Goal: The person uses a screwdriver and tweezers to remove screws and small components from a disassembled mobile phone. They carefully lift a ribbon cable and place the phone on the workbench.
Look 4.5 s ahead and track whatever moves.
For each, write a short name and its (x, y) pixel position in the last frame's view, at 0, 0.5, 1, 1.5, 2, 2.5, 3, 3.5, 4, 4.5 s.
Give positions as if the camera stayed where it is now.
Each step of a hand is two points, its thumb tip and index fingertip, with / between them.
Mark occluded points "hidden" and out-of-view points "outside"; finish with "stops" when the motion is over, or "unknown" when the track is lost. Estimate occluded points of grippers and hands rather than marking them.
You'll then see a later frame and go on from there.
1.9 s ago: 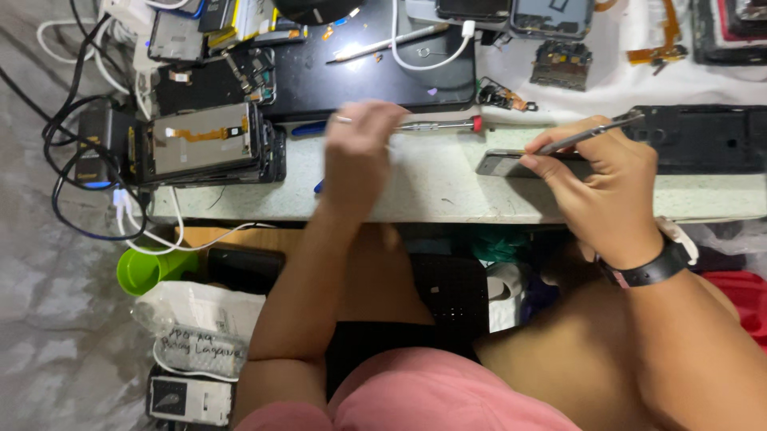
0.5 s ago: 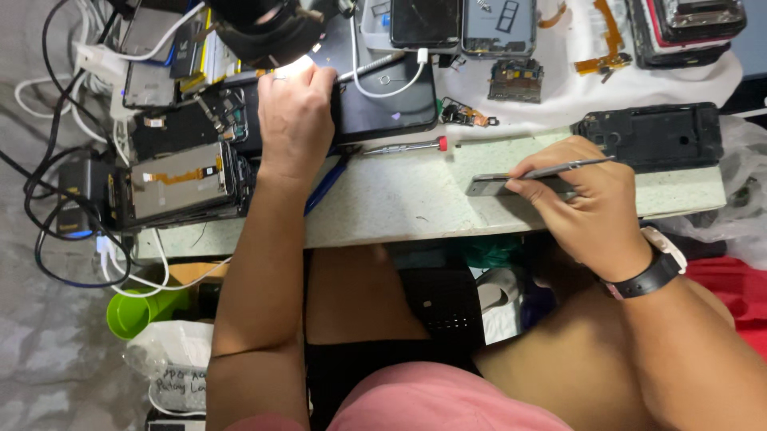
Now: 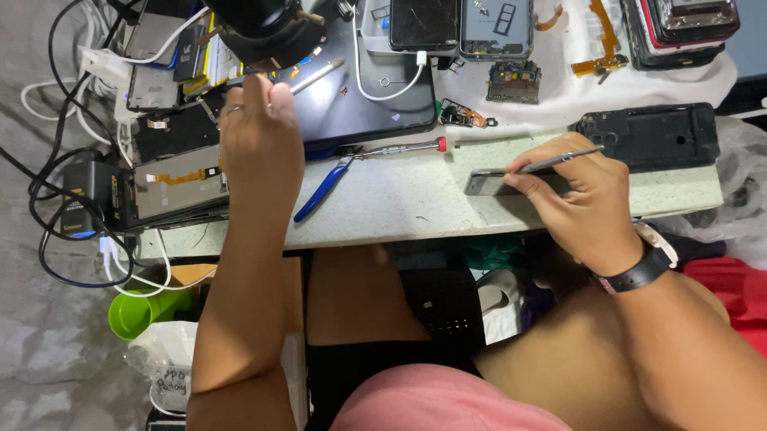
disassembled dark phone: (520, 183) (498, 181) (500, 175) (492, 170) (491, 172) (494, 172) (497, 172) (498, 172) (496, 175) (491, 172)
slim silver double-ended pry tool: (556, 160) (519, 160) (514, 164) (541, 135) (543, 141) (546, 138) (545, 138) (551, 144) (554, 167) (550, 149)
ribbed metal precision knife tool: (295, 89) (406, 195) (423, 158) (421, 146) (392, 166) (427, 224) (451, 239) (466, 239) (433, 165) (427, 128)
left hand: (276, 101)/(279, 113) (423, 220)/(426, 205) (444, 190)/(447, 178) (445, 181)/(446, 169) (424, 181)/(419, 164) (457, 206)/(443, 206) (469, 208)/(460, 216) (476, 208)/(470, 217) (460, 171)/(450, 156) (458, 149)/(444, 127)
right hand: (511, 175)/(518, 167) (488, 170)/(496, 165) (483, 171)/(491, 163) (490, 159)/(498, 153) (491, 160)/(500, 156) (490, 159)/(498, 153) (492, 158)/(500, 152) (494, 159)/(502, 160) (494, 172)/(501, 167) (495, 160)/(498, 161)

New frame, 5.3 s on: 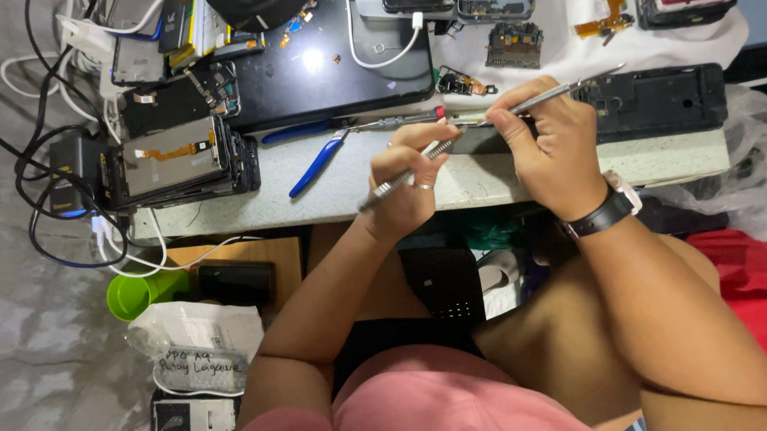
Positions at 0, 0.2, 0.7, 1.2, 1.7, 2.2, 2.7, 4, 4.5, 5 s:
slim silver double-ended pry tool: (549, 95) (549, 96) (552, 101) (558, 111) (555, 112) (570, 106) (557, 130) (550, 131) (563, 120) (564, 120)
ribbed metal precision knife tool: (407, 175) (428, 185) (451, 195) (424, 149) (442, 180) (426, 126) (425, 120) (435, 136) (442, 141) (438, 143)
left hand: (446, 157)/(419, 156) (455, 165)/(436, 169) (465, 166)/(445, 184) (453, 145)/(436, 137) (454, 164)/(449, 159) (458, 132)/(445, 114) (458, 128)/(443, 111) (460, 141)/(452, 125) stops
right hand: (494, 111)/(501, 114) (494, 111)/(502, 113) (496, 113)/(502, 119) (498, 118)/(502, 126) (495, 122)/(501, 127) (505, 115)/(510, 124) (498, 125)/(505, 128) (497, 134)/(505, 130) (507, 128)/(514, 127) (511, 129)/(517, 129)

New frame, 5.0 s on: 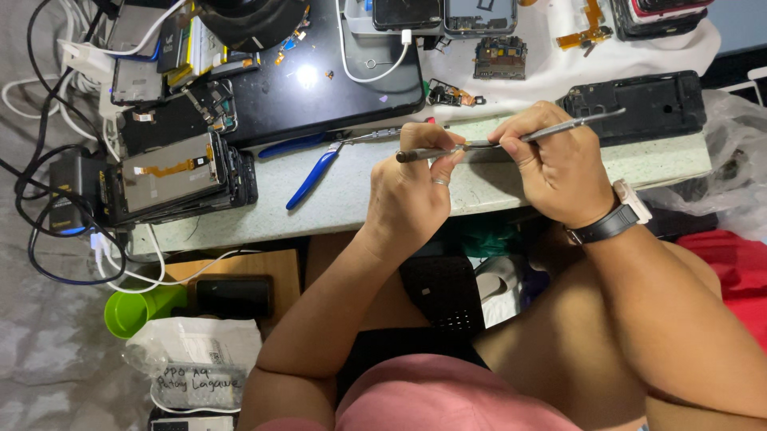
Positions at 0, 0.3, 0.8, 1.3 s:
slim silver double-ended pry tool: (554, 128) (547, 131) (560, 101) (562, 103)
ribbed metal precision knife tool: (431, 153) (430, 156) (429, 152) (429, 186)
left hand: (454, 155)/(443, 137) (455, 156)/(444, 140) (454, 155)/(447, 140) (468, 170)/(445, 165)

